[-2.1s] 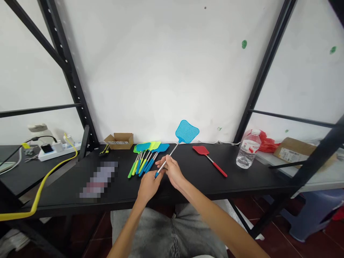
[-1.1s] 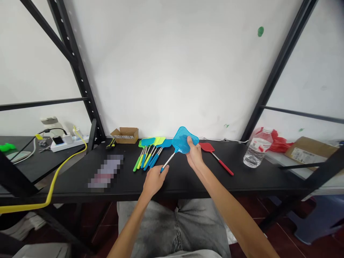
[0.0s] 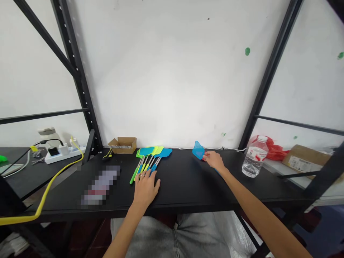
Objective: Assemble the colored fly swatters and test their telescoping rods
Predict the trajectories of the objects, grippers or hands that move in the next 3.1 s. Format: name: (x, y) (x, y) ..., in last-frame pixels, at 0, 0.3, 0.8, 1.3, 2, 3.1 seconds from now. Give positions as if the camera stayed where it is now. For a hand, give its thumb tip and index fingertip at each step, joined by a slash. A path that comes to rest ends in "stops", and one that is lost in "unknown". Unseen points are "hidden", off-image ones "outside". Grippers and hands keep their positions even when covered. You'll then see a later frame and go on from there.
blue fly swatter: (207, 159) (206, 166) stops
blue fly swatter: (158, 162) (158, 162) (157, 164) (179, 162) (177, 166) (181, 175)
left hand: (157, 179)/(156, 172) (155, 179)/(156, 174) (151, 177)/(153, 170) (169, 179)/(171, 170) (175, 179)/(169, 190) (177, 197)/(179, 199)
right hand: (205, 157)/(204, 156) (202, 161)/(202, 157) (183, 163)/(183, 164) (179, 153)/(176, 158) (177, 156)/(175, 162) (188, 151)/(183, 155)

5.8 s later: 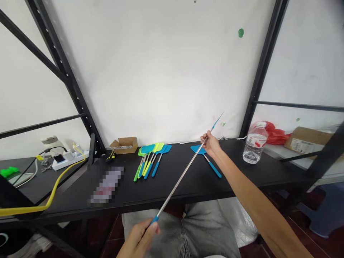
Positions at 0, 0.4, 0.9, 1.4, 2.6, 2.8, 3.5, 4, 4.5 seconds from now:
blue fly swatter: (183, 176) (188, 159) (190, 156) (180, 153) (192, 152) (200, 155) (198, 160) stops
blue fly swatter: (160, 159) (160, 159) (160, 159) (160, 159) (160, 159) (160, 159) (181, 159) (168, 166) (171, 164)
right hand: (206, 129)/(204, 137) (196, 137)/(194, 146) (193, 142)/(190, 153) (193, 136)/(191, 139) (192, 152)/(192, 153) (202, 156)/(202, 155) (179, 153)/(177, 158) (166, 155)/(162, 161) (169, 150)/(169, 156)

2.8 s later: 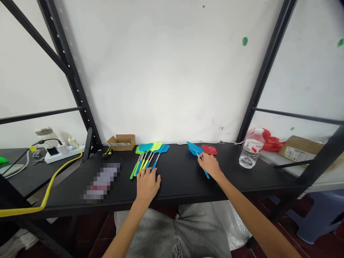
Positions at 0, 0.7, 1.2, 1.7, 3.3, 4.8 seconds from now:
blue fly swatter: (157, 159) (180, 160) (166, 166) (169, 164) (187, 180) (184, 181)
left hand: (157, 175)/(157, 170) (165, 176)/(170, 171) (166, 171)/(169, 179) (167, 171)/(168, 181) (140, 237)/(138, 247) unknown
right hand: (200, 158)/(200, 157) (177, 153)/(176, 159) (165, 155)/(160, 160) (169, 150)/(168, 156) (221, 137)/(223, 137) (236, 133)/(232, 140)

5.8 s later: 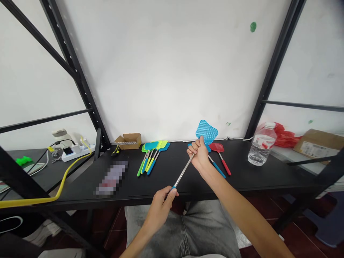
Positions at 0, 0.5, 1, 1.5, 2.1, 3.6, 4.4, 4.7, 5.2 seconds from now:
blue fly swatter: (191, 160) (186, 160) (184, 153) (197, 156) (196, 159) stops
blue fly swatter: (156, 157) (156, 157) (156, 157) (156, 157) (164, 159) (183, 160) (185, 162) (189, 151) (184, 160)
left hand: (176, 190)/(178, 198) (180, 177)/(183, 185) (180, 168)/(183, 176) (158, 170)/(157, 164) (161, 170)/(162, 166) (173, 181)/(171, 194) (166, 196)/(164, 207) (170, 188)/(168, 200) (155, 207)/(148, 222)
right hand: (203, 135)/(200, 147) (190, 143)/(189, 157) (178, 156)/(177, 156) (196, 156)/(197, 158) (176, 158)/(177, 163) (193, 133)/(194, 136) (203, 129)/(201, 131) (193, 138)/(191, 142) (203, 129)/(205, 133)

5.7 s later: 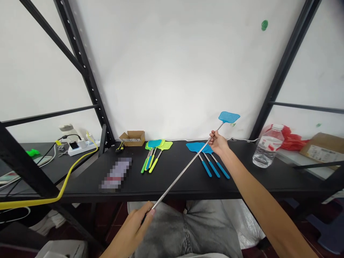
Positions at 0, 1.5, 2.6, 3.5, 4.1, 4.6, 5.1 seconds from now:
blue fly swatter: (189, 165) (196, 126) (170, 137) (174, 145) (194, 158) (196, 161) (190, 166)
yellow-green fly swatter: (160, 156) (160, 156) (160, 156) (160, 156) (160, 156) (163, 157) (186, 159)
left hand: (155, 213)/(156, 215) (186, 156)/(189, 159) (178, 157)/(179, 166) (179, 159)/(181, 165) (181, 163)/(182, 158) (162, 163)/(161, 160) (183, 169)/(187, 165)
right hand: (215, 130)/(214, 132) (190, 131)/(187, 138) (178, 110)/(178, 113) (178, 127)/(175, 131) (195, 158)/(195, 154) (193, 159)/(191, 157) (186, 148)/(182, 151)

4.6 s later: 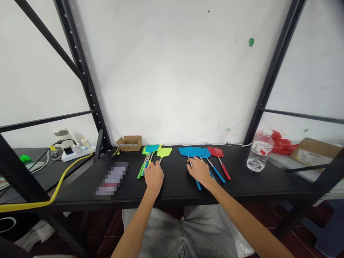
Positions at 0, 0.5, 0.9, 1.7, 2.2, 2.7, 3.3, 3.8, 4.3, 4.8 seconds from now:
blue fly swatter: (191, 166) (184, 170) stops
yellow-green fly swatter: (160, 162) (183, 164) (179, 164) (190, 159) (177, 162) (189, 158) (187, 155) (184, 152) (194, 152) (207, 145)
left hand: (158, 168)/(157, 165) (179, 173)/(183, 169) (177, 170)/(180, 176) (179, 179)/(179, 189) (175, 176)/(176, 185) (180, 180)/(178, 192) (179, 179)/(177, 191) (176, 178)/(174, 189) (180, 183)/(175, 194) (182, 186)/(175, 196)
right hand: (189, 164)/(188, 161) (182, 153)/(178, 155) (181, 149)/(178, 153) (202, 132)/(201, 133) (177, 152)/(175, 159) (200, 128)/(199, 132) (184, 155)/(181, 162) (183, 146)/(182, 151) (210, 120)/(208, 124) (232, 107)/(230, 108)

